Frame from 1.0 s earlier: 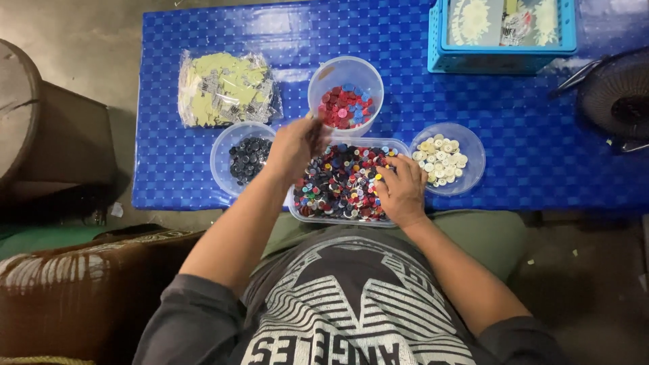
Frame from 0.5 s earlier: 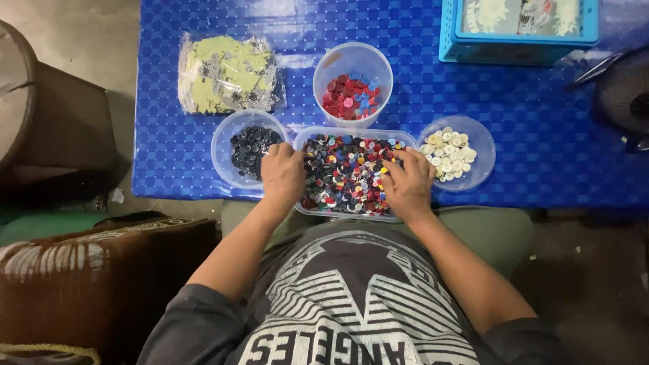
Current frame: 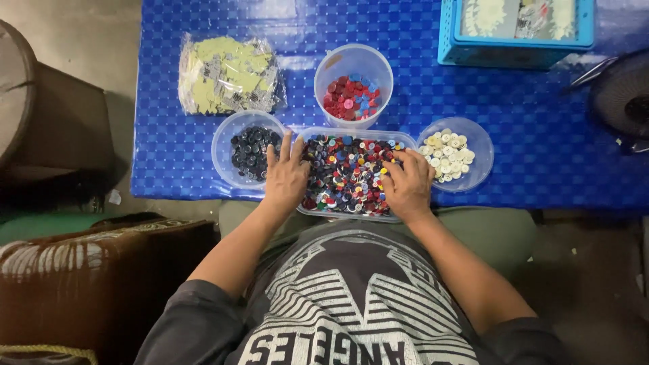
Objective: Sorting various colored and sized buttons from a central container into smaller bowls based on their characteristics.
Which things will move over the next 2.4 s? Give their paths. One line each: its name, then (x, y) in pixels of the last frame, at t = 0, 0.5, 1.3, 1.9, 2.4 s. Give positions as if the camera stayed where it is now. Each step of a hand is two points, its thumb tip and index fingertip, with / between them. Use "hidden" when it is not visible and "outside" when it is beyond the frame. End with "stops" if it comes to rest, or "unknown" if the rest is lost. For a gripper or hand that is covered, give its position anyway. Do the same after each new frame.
left hand: (305, 170)/(303, 170) (319, 170)/(314, 167) (316, 157)/(316, 151) (327, 186)/(322, 176) (321, 172)/(324, 167)
right hand: (382, 174)/(386, 166) (381, 174)/(385, 164) (373, 176)/(376, 171) (324, 164)/(334, 159) (380, 169)/(375, 163)

